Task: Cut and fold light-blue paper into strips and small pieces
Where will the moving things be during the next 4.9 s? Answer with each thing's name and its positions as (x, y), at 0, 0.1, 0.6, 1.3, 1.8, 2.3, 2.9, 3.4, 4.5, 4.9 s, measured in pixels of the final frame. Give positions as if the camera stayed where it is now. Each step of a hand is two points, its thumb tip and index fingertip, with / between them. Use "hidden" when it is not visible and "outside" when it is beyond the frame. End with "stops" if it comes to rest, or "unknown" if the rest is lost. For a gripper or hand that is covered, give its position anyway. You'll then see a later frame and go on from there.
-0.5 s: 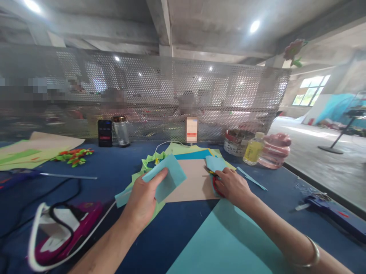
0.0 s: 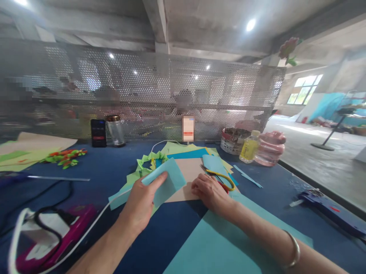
stack of small light-blue paper squares: (166, 181) (167, 181) (169, 184) (177, 191) (192, 179) (191, 180) (189, 180) (186, 196) (184, 186) (184, 187)
left hand: (171, 171)/(169, 169) (171, 171)/(169, 169) (173, 174)/(173, 172) (181, 181)/(182, 180) (181, 191)/(179, 180) (170, 180)/(169, 173) (174, 176)/(173, 172) (188, 189)/(189, 186) (182, 181)/(182, 180) (186, 186)/(185, 181)
right hand: (196, 189)/(194, 192) (197, 188)/(196, 192) (247, 158)/(239, 157) (190, 188)/(196, 196) (203, 172)/(206, 178) (202, 173)/(204, 179) (201, 172)/(204, 178) (194, 179)/(198, 186) (193, 185)/(202, 193) (191, 189)/(200, 194)

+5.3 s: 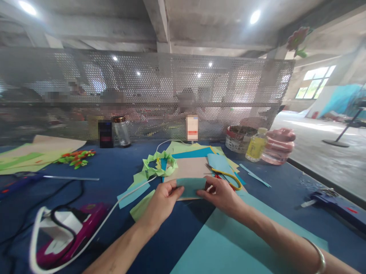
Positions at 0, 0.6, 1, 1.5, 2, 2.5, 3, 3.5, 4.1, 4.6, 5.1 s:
scissors with red and yellow handles: (226, 178) (226, 178) (226, 178) (226, 178) (226, 178) (226, 178) (226, 178) (226, 178) (224, 182) (244, 176) (246, 177)
stack of small light-blue paper squares: (190, 187) (189, 189) (189, 189) (189, 189) (188, 187) (188, 187) (212, 155) (209, 176) (188, 187) (187, 190) (186, 192)
left hand: (190, 187)/(194, 184) (192, 185)/(191, 181) (191, 184)/(191, 181) (192, 185)/(191, 182) (189, 184)/(190, 182) (188, 183)/(189, 182) (196, 200)/(195, 199) (204, 188)/(201, 181) (191, 185)/(191, 183) (191, 186)/(192, 183) (189, 187)/(188, 183)
right hand: (198, 192)/(205, 193) (197, 190)/(207, 194) (196, 191)/(207, 193) (196, 192)/(207, 194) (195, 190)/(205, 194) (197, 188)/(206, 193) (217, 160)/(223, 167) (210, 177)/(220, 182) (224, 181)/(223, 173) (245, 168)/(246, 167) (229, 160)/(227, 152)

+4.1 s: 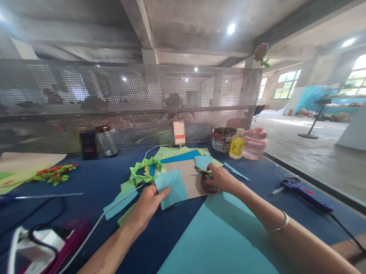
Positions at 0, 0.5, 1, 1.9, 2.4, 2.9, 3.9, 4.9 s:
scissors with red and yellow handles: (208, 180) (226, 172) stops
stack of long light-blue paper rectangles: (205, 164) (205, 164) (203, 165) (181, 170) (171, 190) (170, 187) (163, 165) (174, 165)
left hand: (175, 186)/(177, 185) (175, 187)/(178, 184) (174, 188)/(174, 185) (170, 178)/(174, 178) (168, 178)/(172, 175) (142, 165)/(169, 168) (152, 170)/(154, 165) (156, 173)/(156, 175)
right hand: (208, 179)/(208, 172) (227, 165)/(227, 164) (211, 160)/(209, 152) (195, 166)/(194, 159) (182, 188)/(178, 179) (184, 182)/(185, 173) (189, 172)/(190, 176) (198, 164)/(198, 164)

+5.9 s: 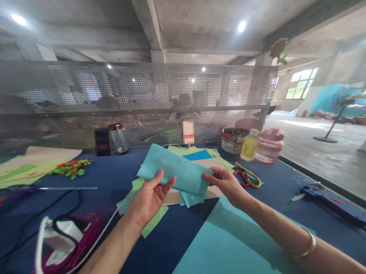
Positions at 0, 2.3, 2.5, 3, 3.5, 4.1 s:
scissors with red and yellow handles: (245, 176) (214, 190) stops
stack of long light-blue paper rectangles: (177, 171) (194, 199) (194, 199) (194, 199) (194, 200) (196, 204)
left hand: (162, 172)/(161, 169) (178, 179)/(183, 177) (179, 179)/(183, 177) (178, 178)/(183, 176) (178, 179)/(183, 177) (181, 180)/(186, 178)
right hand: (202, 173)/(206, 181) (200, 186)/(204, 194) (200, 186)/(206, 195) (198, 185)/(211, 195) (196, 185)/(210, 194) (199, 185)/(211, 195)

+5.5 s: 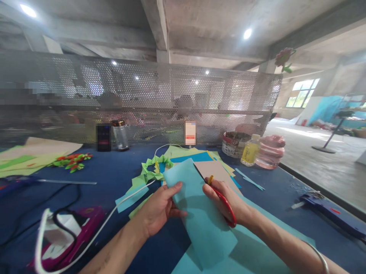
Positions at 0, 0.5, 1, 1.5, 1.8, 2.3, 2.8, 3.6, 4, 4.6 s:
scissors with red and yellow handles: (215, 194) (218, 192) (218, 194) (219, 193) (219, 193) (219, 193) (237, 177) (252, 183) stops
stack of long light-blue paper rectangles: (200, 209) (205, 215) (205, 216) (205, 218) (204, 218) (204, 217) (168, 169) (164, 165) (170, 166) (182, 168)
left hand: (185, 183)/(191, 182) (189, 187)/(195, 187) (189, 186)/(195, 187) (191, 188)/(197, 188) (192, 190)/(198, 190) (191, 189)/(197, 189) (151, 166)/(151, 165) (148, 165)/(149, 165) (152, 167)/(154, 166) (163, 174)/(162, 171)
right hand: (201, 185)/(214, 196) (204, 182)/(216, 194) (203, 181)/(214, 195) (205, 180)/(217, 193) (206, 179)/(216, 193) (204, 180)/(215, 196) (235, 173)/(236, 173) (208, 182)/(206, 185) (195, 194)/(198, 197) (201, 183)/(203, 190)

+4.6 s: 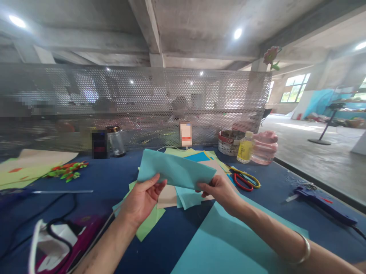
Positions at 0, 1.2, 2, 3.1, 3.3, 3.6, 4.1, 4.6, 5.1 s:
stack of long light-blue paper rectangles: (176, 170) (185, 182) (178, 177) (189, 199) (187, 203) (192, 206) (188, 202) (171, 180) (159, 174)
left hand: (158, 177)/(156, 173) (154, 165)/(170, 166) (160, 173)/(163, 171) (186, 191)/(190, 188) (181, 184)/(185, 187) (183, 186)/(188, 187) (192, 202)/(195, 195) (178, 183)/(178, 180) (169, 179)/(169, 174)
right hand: (196, 183)/(198, 189) (211, 173)/(208, 173) (204, 172)/(202, 176) (197, 179)/(200, 189) (195, 182)/(198, 192) (196, 180)/(201, 190) (195, 181)/(199, 191) (191, 191)/(196, 199) (240, 176)/(242, 178)

